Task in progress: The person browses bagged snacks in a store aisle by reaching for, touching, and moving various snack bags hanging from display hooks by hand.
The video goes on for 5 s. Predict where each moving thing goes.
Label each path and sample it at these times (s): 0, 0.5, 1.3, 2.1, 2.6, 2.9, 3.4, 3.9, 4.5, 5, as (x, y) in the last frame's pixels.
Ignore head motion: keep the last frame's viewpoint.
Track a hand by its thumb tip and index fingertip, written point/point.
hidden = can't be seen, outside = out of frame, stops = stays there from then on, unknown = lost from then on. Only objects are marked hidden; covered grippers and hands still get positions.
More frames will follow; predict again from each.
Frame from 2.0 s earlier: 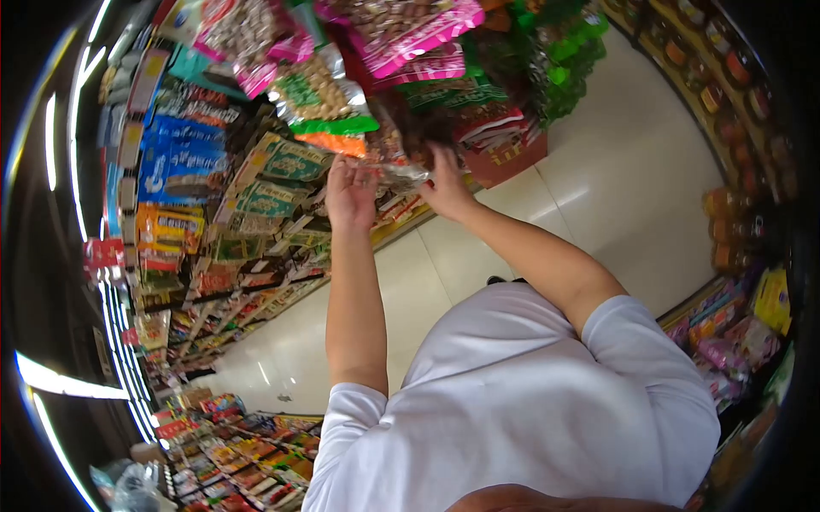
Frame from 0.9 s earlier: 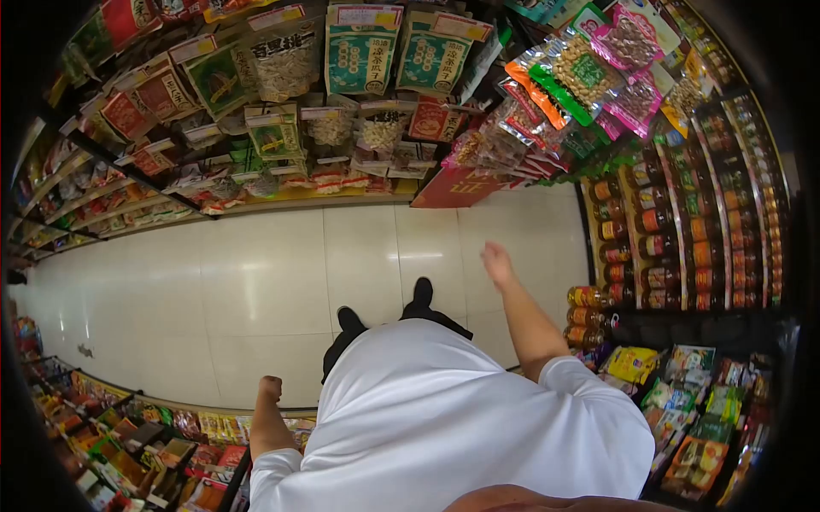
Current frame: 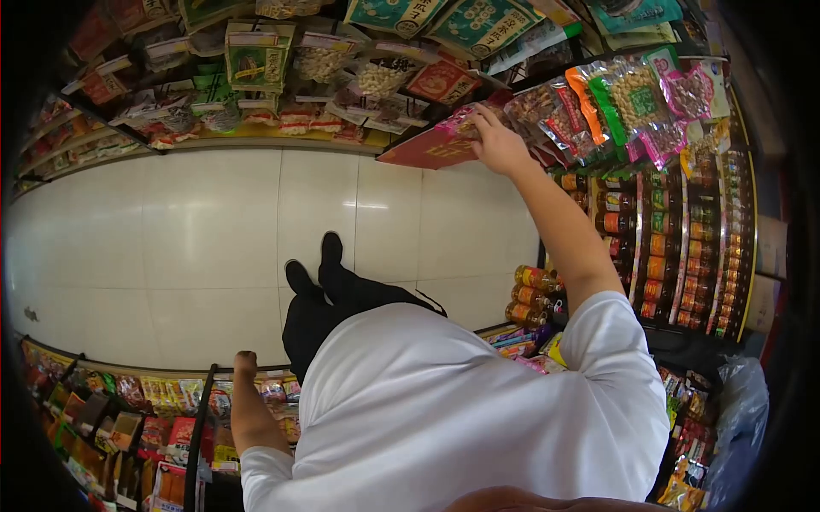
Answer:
dark green snack bag with red logo: (532, 46) (532, 46) (532, 46) (532, 46) (532, 46) (545, 39) (545, 37) (560, 34) (552, 35) (553, 31)
left hand: (253, 348)/(254, 349) (290, 273)/(290, 270) (269, 299)/(270, 297) (273, 260)/(271, 257) (291, 265)/(284, 260) (307, 252)/(301, 247) (271, 254)/(266, 251) (233, 229)/(230, 226) (271, 243)/(265, 235) (270, 272)/(262, 265)
right hand: (481, 143)/(476, 115) (473, 146)/(465, 120) (468, 153)/(470, 125) (429, 127)/(446, 104) (500, 79)/(529, 64) (496, 71)/(528, 70) (486, 62)/(513, 46) (534, 61)/(559, 53) (508, 41)/(536, 29) (497, 42)/(529, 28)

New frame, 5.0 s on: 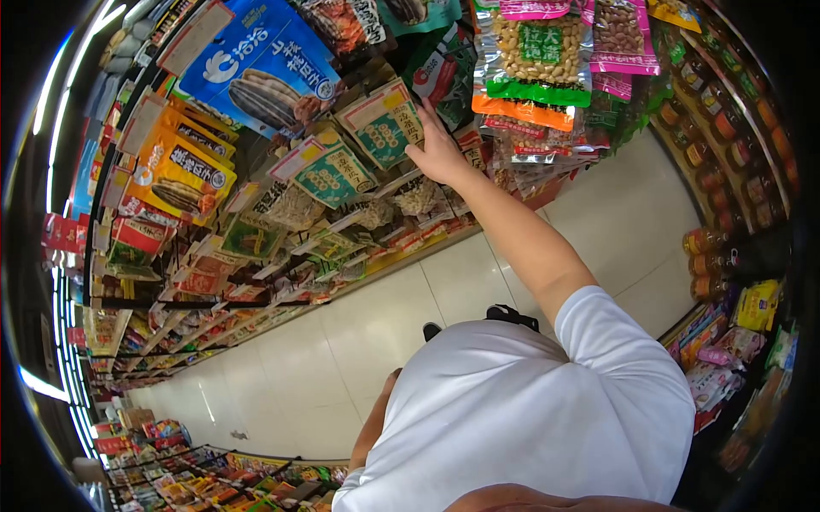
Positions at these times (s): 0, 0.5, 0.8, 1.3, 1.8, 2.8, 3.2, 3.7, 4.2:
dark green snack bag with red logo: (441, 72) (450, 95) stops
left hand: (412, 372)/(409, 368) (415, 367)/(412, 360) (406, 366)/(404, 362) (405, 371)/(404, 368) (418, 368)/(414, 362) (318, 205)/(295, 186) (312, 203)/(304, 195) (297, 165)/(296, 154) (310, 153)/(315, 144)
right hand: (409, 146)/(419, 103) (413, 152)/(424, 115) (414, 141)/(429, 123) (417, 134)/(422, 108) (416, 129)/(417, 102) (349, 177)/(358, 138) (340, 186)/(358, 144) (333, 188)/(357, 146) (338, 196)/(355, 152)

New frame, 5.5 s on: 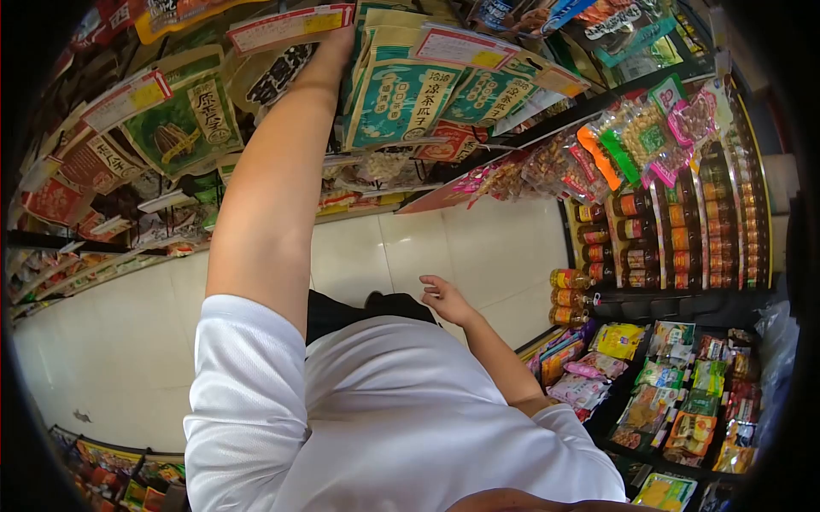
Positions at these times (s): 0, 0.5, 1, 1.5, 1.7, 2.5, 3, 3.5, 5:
clear and brown bag of pale seeds: (275, 77) (275, 77) (275, 77) (288, 91) (292, 83) (285, 99) (275, 85) (262, 96) (279, 97)
left hand: outside/(350, 6) (345, 6)/(355, 17) (345, 116)/(331, 102) (252, 104)/(219, 110) (278, 103)/(248, 100) (226, 106)/(233, 108) (215, 126)/(215, 117) (268, 302)/(264, 283) (152, 148)/(127, 133)
right hand: (421, 297)/(421, 280) (436, 323)/(436, 309) (432, 309)/(426, 294) (432, 304)/(426, 292) (439, 303)/(433, 293) (374, 246)/(362, 223) (319, 135)/(341, 77) (267, 80)/(345, 28) (276, 152)/(319, 97)

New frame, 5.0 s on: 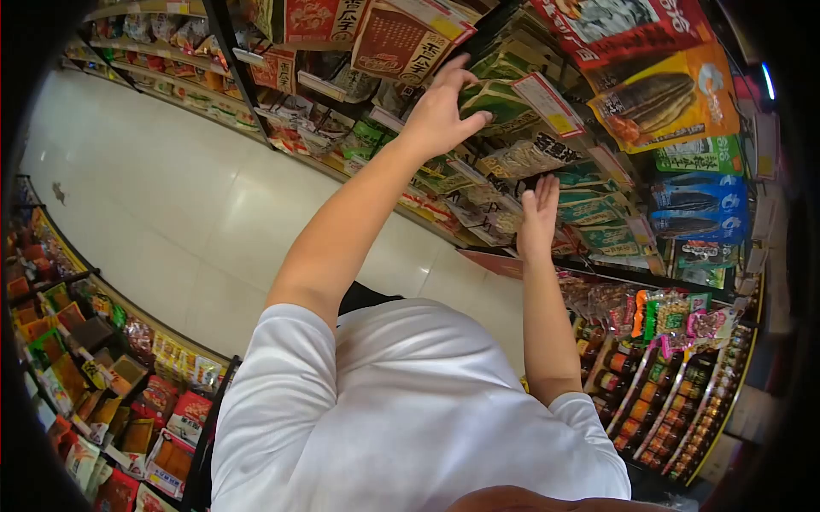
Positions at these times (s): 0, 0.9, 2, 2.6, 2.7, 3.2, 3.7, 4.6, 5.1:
green and tan sunflower seed bag: (497, 105) (485, 111) stops
blue sunflower seed bag: (698, 223) (698, 223) (698, 223) (698, 223) (698, 223) (698, 223) (696, 207) (717, 243) (710, 231)
left hand: (486, 115)/(472, 79) (503, 109)/(491, 50) (369, 270)/(370, 244) (321, 272)/(318, 264) (338, 279)/(336, 270) (476, 275)/(492, 260) (684, 245)/(700, 209) (677, 280)/(704, 265) (684, 249)/(696, 227)
right hand: (525, 190)/(555, 177) (463, 261)/(464, 239) (449, 338)/(445, 327) (557, 310)/(559, 295) (591, 303)/(595, 289) (684, 259)/(700, 260) (682, 254)/(693, 240) (695, 253)/(711, 240) (687, 246)/(703, 238)

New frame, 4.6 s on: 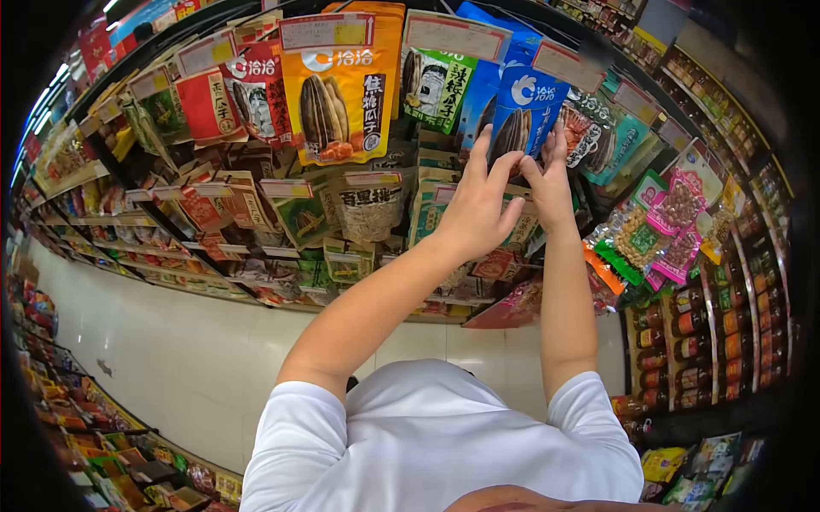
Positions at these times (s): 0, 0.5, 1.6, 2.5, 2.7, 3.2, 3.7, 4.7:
blue sunflower seed bag: (525, 118) (508, 119) (511, 130) (513, 125) (511, 125) (506, 132) stops
green and white seed bag with cartoon face: (436, 87) (436, 87) (432, 91) (435, 104) stops
left hand: (516, 199)/(519, 153) (487, 167)/(484, 136) (415, 104)/(437, 109) (438, 148)/(437, 145) (441, 167)/(433, 158) (431, 297)/(451, 270) (435, 359)/(454, 347) (433, 356)/(443, 344)
right hand: (519, 154)/(558, 123) (512, 160)/(549, 132) (524, 162)/(553, 131) (523, 159)/(554, 133) (526, 162)/(558, 136) (544, 189)/(571, 161) (541, 208)/(556, 179) (542, 174)/(568, 149)

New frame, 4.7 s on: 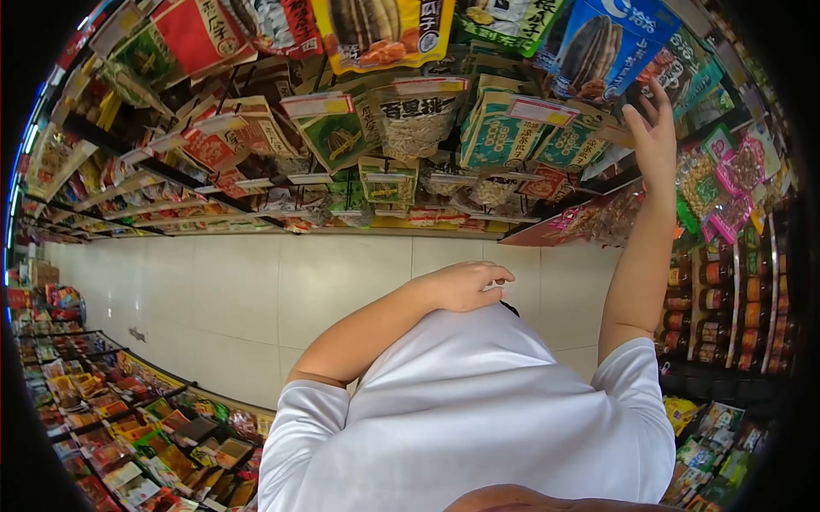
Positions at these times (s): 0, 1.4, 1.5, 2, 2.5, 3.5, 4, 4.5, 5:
green and white seed bag with cartoon face: (506, 20) (506, 20) (506, 20) (507, 3) (516, 8) (512, 10) (518, 8) (515, 9) (511, 12)
left hand: (502, 294)/(508, 279) (471, 98)/(488, 76) (460, 63)/(482, 51) (457, 30)/(469, 36) (473, 43)/(477, 48) (471, 64)/(486, 53) (473, 63)/(490, 53) (475, 67)/(491, 55) (467, 67)/(478, 53)
right hand: (629, 101)/(651, 79) (580, 173)/(593, 131) (580, 187)/(590, 147) (585, 226)/(594, 190) (577, 240)/(581, 204) (549, 251)/(553, 214) (542, 259)/(547, 228) (537, 268)/(541, 237) (530, 271)/(531, 239)

